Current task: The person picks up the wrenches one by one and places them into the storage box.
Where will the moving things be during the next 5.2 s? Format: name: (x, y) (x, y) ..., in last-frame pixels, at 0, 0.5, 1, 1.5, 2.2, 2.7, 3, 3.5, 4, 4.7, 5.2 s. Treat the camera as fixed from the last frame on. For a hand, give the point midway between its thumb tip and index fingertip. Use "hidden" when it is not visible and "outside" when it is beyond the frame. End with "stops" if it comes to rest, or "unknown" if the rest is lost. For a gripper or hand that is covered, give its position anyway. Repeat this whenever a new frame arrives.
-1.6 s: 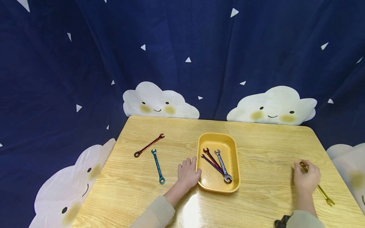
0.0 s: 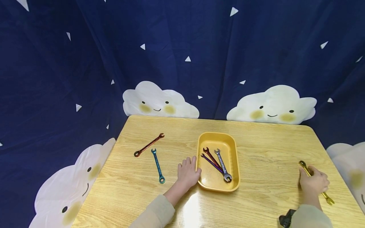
gold combination wrench: (317, 182) (316, 182) (316, 182) (314, 183) (313, 183) (312, 182) (311, 182) (308, 180) (306, 178) (297, 169) (289, 164)
right hand: (308, 167) (308, 167) (306, 164) (307, 166) (308, 167) (305, 164) (308, 165) (307, 165) (305, 165) (297, 154) (288, 148)

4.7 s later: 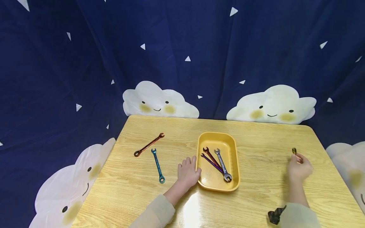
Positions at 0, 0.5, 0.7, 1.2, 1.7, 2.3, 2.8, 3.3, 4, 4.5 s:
gold combination wrench: (297, 169) (289, 164) (285, 163) (278, 158) (270, 155) (261, 153) (252, 150) (242, 149) (228, 151) (220, 154)
right hand: (297, 154) (288, 147) (284, 145) (277, 142) (267, 139) (258, 136) (248, 133) (237, 133) (222, 136) (215, 139)

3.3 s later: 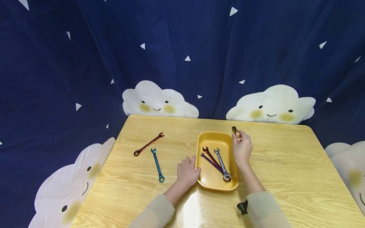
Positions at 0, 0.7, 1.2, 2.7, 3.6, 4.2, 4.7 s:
gold combination wrench: (242, 148) (227, 151) (220, 154) (209, 164) stops
right hand: (236, 132) (222, 136) (215, 139) (205, 150) (205, 151) (203, 151) (202, 150)

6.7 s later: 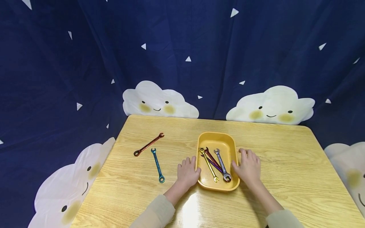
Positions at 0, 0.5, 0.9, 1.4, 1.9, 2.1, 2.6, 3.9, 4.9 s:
left hand: (199, 163) (199, 163) (198, 163) (199, 163) (198, 163) (199, 162) (195, 157) (163, 151) (157, 155)
right hand: (237, 156) (238, 161) stops

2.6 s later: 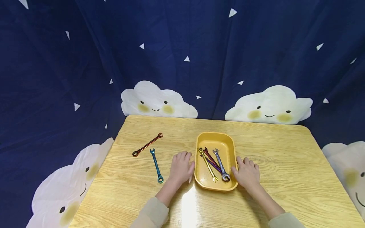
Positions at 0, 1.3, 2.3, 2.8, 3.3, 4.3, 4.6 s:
left hand: (194, 158) (162, 151) (156, 155) stops

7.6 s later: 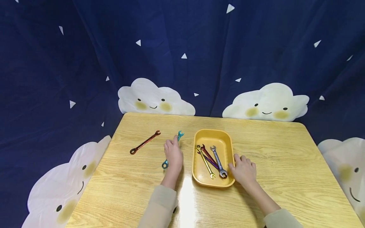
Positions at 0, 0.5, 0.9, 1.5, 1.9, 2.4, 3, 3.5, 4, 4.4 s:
teal combination wrench: (173, 149) (182, 149) (189, 147) (200, 146) (204, 145) (207, 145) (204, 152) (204, 155) stops
left hand: (178, 142) (189, 141) (196, 139) (206, 138) (211, 138) (214, 139) (211, 143) (209, 147) stops

